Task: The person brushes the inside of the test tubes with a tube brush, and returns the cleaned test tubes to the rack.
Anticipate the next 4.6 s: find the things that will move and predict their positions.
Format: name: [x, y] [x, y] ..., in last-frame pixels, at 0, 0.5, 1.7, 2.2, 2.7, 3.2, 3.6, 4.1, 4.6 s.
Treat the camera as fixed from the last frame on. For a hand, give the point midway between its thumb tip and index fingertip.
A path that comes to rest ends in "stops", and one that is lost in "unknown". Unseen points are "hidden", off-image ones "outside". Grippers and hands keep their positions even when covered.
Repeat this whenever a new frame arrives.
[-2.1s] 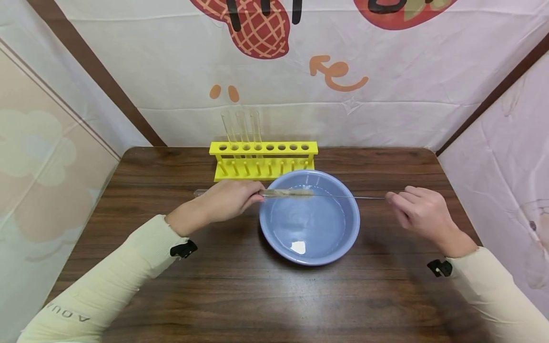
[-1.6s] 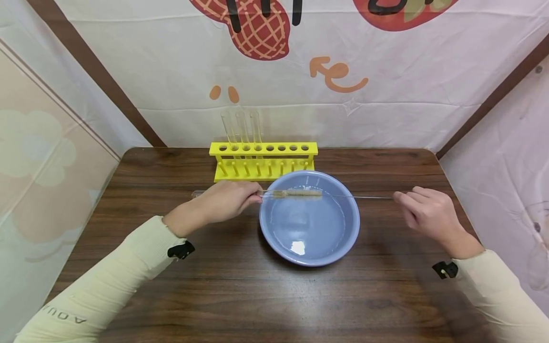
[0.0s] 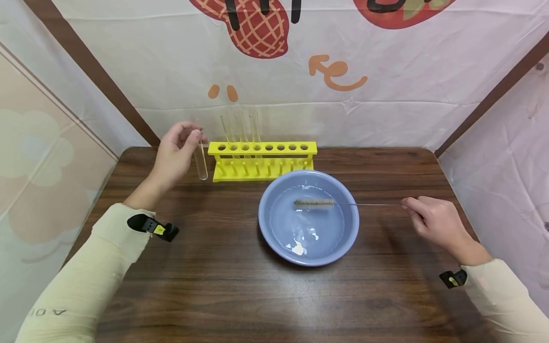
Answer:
clear glass test tube: [198, 152] [196, 124] [209, 124] [215, 135] stops
left hand: [193, 131] [187, 103] [206, 121] [210, 129] [204, 136] [217, 140] stops

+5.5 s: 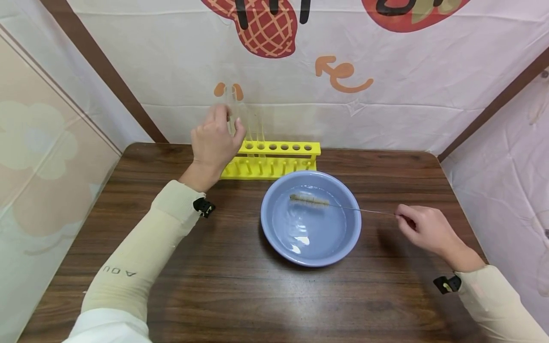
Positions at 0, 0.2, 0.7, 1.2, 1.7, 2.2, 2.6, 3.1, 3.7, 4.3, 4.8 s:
wire test tube brush: [350, 209] [350, 209] [349, 210] [347, 211] [346, 209] [343, 215] [344, 217] [349, 203] [353, 202] [349, 201] [334, 197]
clear glass test tube: [232, 116] [233, 118] [236, 144] [238, 158] [241, 171] [238, 180] [238, 185] [240, 187] [247, 189] [249, 190] [257, 188]
left hand: [220, 119] [222, 124] [233, 140] [239, 156] [246, 172] [243, 179] [243, 186] [245, 189] [252, 192] [255, 192] [263, 191]
right hand: [387, 220] [384, 220] [382, 223] [380, 226] [376, 228] [380, 223] [382, 223] [388, 214] [392, 211] [386, 209] [372, 205]

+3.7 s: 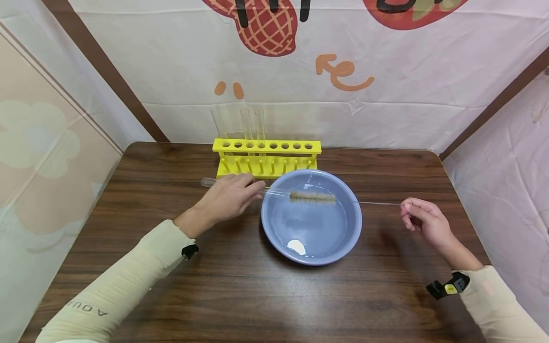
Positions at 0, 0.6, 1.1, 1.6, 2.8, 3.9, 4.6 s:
wire test tube brush: [353, 201] [350, 200] [334, 195] [324, 190] [296, 189] [296, 190] [312, 194]
clear glass test tube: [247, 188] [249, 188] [257, 187] [258, 182] [278, 186] [279, 189] [268, 187]
left hand: [253, 191] [256, 191] [264, 190] [262, 183] [284, 189] [285, 191] [273, 191]
right hand: [392, 209] [387, 208] [373, 204] [363, 202] [337, 201] [347, 206] [359, 207]

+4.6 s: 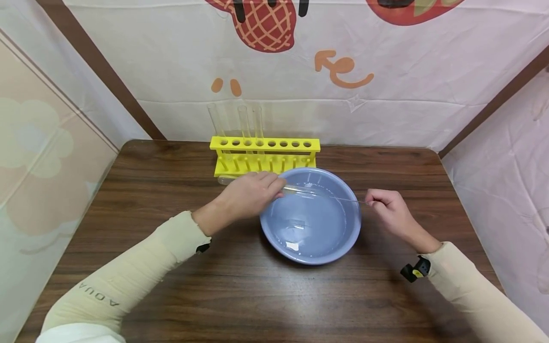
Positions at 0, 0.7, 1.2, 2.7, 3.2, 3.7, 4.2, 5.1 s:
wire test tube brush: [311, 192] [321, 194] [329, 195] [348, 192] [353, 191] [356, 190] [359, 191] [342, 189]
clear glass test tube: [267, 186] [262, 184] [262, 186] [255, 187] [255, 188] [254, 188] [253, 187] [259, 186]
left hand: [272, 190] [266, 187] [267, 189] [261, 190] [260, 190] [260, 190] [258, 189] [264, 190]
right hand: [359, 206] [364, 207] [375, 205] [402, 191] [407, 189] [411, 188] [421, 186] [396, 188]

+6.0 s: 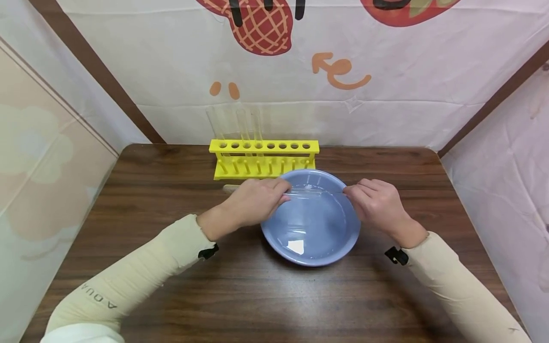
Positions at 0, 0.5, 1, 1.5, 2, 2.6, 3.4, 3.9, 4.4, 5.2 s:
wire test tube brush: [290, 191] [287, 189] [289, 191] [292, 193] [310, 192] [327, 192] [338, 195] [342, 195] [344, 196] [346, 197]
clear glass test tube: [273, 191] [272, 187] [273, 189] [273, 192] [264, 187] [262, 187] [256, 187] [254, 188] stops
left hand: [279, 193] [277, 191] [277, 193] [277, 196] [268, 192] [265, 192] [259, 192] [257, 194] stops
right hand: [334, 191] [333, 203] [332, 204] [340, 204] [358, 201] [377, 199] [389, 201] [393, 202] stops

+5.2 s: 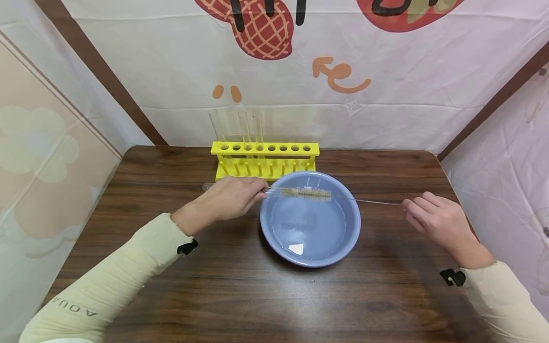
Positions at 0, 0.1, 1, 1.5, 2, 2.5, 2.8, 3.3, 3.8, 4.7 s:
wire test tube brush: [346, 198] [346, 198] [353, 198] [342, 198] [325, 196] [305, 195] [295, 195] [282, 196] stops
clear glass test tube: [250, 190] [251, 190] [251, 192] [254, 192] [255, 191] [259, 191] [258, 190] [265, 194] stops
left hand: [254, 195] [254, 195] [255, 196] [258, 197] [260, 196] [263, 196] [263, 196] [270, 199] stops
right hand: [395, 203] [396, 204] [407, 199] [392, 198] [374, 196] [352, 201] [339, 203] [323, 202] [320, 210] [331, 207]

